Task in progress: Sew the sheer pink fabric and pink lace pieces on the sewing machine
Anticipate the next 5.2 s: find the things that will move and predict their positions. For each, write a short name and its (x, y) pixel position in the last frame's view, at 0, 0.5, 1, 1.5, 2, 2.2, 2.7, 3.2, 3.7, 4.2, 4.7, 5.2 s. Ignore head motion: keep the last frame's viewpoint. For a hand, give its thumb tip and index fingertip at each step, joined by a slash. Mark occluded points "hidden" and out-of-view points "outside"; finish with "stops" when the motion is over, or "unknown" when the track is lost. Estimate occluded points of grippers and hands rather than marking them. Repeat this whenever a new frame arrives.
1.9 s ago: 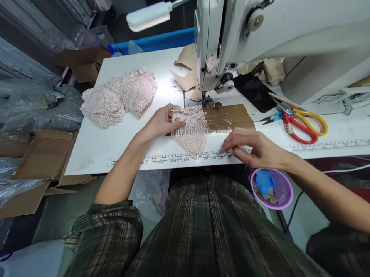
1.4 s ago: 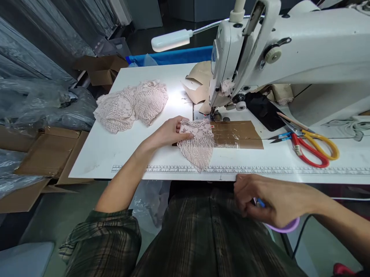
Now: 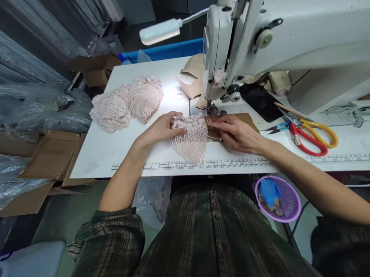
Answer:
pink lace piece: (191, 138) (191, 136) (189, 136) (193, 133) (192, 133) (190, 133) (189, 131) (191, 131) (189, 132) (193, 144) (194, 146) (195, 138)
left hand: (188, 133)/(185, 118) (188, 133)/(186, 118) (187, 131)/(185, 118) (192, 149)/(190, 134) (196, 149)/(192, 149) (202, 158)/(197, 153) (195, 155)/(194, 156) (197, 157)/(200, 153) (198, 157)/(200, 152) (204, 135)/(203, 122) (203, 134)/(202, 123) (204, 127)/(206, 114)
right hand: (223, 134)/(206, 127) (213, 128)/(201, 124) (214, 128)/(200, 123) (213, 129)/(203, 124) (212, 128)/(202, 122) (210, 126)/(200, 120) (209, 125)/(199, 120) (215, 127)/(202, 125) (216, 135)/(203, 133) (215, 135)/(202, 134) (215, 135)/(203, 134) (216, 130)/(206, 125)

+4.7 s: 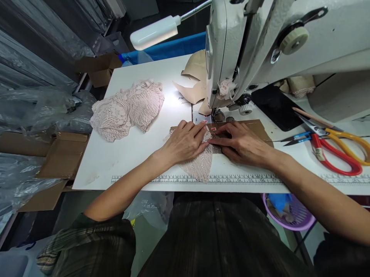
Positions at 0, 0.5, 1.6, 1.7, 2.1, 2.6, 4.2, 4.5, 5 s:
pink lace piece: (198, 158) (199, 148) (200, 148) (200, 148) (201, 148) (201, 148) (198, 131) (199, 124) (195, 126)
sheer beige-pink fabric pieces: (195, 79) (195, 79) (181, 70) (173, 78) (172, 88) (172, 88) (187, 65) (187, 75) (187, 75)
left hand: (207, 145)/(206, 131) (209, 137)/(211, 122) (209, 138)/(212, 123) (209, 138)/(213, 122) (210, 138)/(213, 122) (210, 138)/(213, 127) (203, 101)/(201, 94) (208, 140)/(208, 139) (208, 147)/(208, 149)
right hand: (221, 146)/(207, 144) (222, 140)/(211, 134) (221, 140)/(212, 135) (221, 140)/(212, 134) (221, 141)/(212, 134) (221, 141)/(212, 133) (226, 132)/(216, 121) (224, 136)/(212, 129) (228, 135)/(218, 129)

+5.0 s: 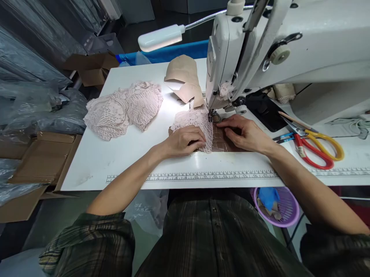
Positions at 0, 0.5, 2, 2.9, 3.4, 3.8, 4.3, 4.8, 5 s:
pink lace piece: (194, 125) (193, 124) (194, 122) (196, 124) (196, 124) (195, 121) (193, 119) stops
left hand: (206, 145)/(206, 147) (205, 143)/(202, 145) (206, 144)/(206, 144) (209, 148)/(210, 148) (208, 150)/(207, 150) (209, 145)/(209, 147) (208, 141)/(208, 142) (209, 137)/(208, 137) (208, 136)/(209, 136)
right hand: (224, 134)/(215, 129) (210, 159)/(208, 145) (223, 135)/(212, 136) (221, 135)/(209, 132) (221, 138)/(210, 138) (220, 139)/(210, 139) (219, 136)/(208, 135) (218, 133)/(209, 127) (220, 131)/(211, 124)

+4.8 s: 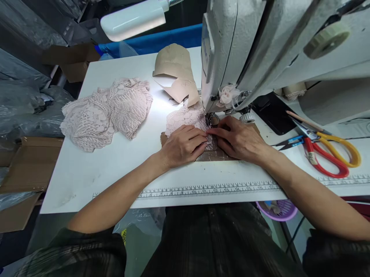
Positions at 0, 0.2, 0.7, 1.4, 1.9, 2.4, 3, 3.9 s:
pink lace piece: (188, 122) (188, 120) (188, 120) (189, 122) (188, 120) (187, 118) (187, 116) (186, 110)
left hand: (207, 145)/(207, 144) (206, 143)/(207, 143) (206, 143)/(206, 145) (205, 144)/(207, 146) (208, 150)/(206, 145) (206, 148)/(206, 140) (206, 147)/(206, 133) (205, 147)/(206, 125)
right hand: (217, 139)/(207, 131) (220, 137)/(209, 128) (220, 139)/(208, 133) (221, 140)/(208, 136) (220, 141)/(207, 138) (218, 138)/(207, 131) (219, 138)/(208, 131) (228, 126)/(218, 126)

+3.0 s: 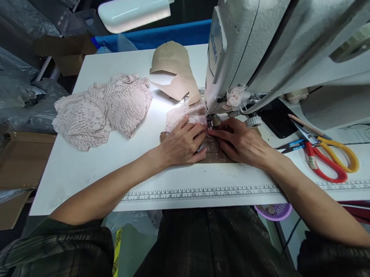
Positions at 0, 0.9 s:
left hand: (207, 149)/(207, 134) (206, 148)/(207, 125)
right hand: (221, 140)/(209, 132) (230, 128)/(220, 128)

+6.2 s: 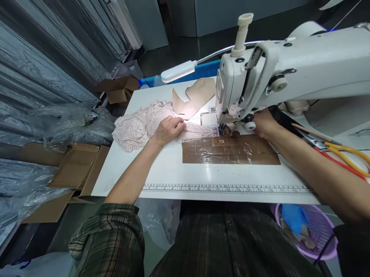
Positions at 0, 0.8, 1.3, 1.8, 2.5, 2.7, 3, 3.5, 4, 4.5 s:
pink lace piece: (194, 130) (196, 115) stops
left hand: (182, 125)/(183, 129) (212, 131)/(212, 129) (214, 140)/(213, 142) (214, 140)/(213, 142) (215, 141)/(219, 139) stops

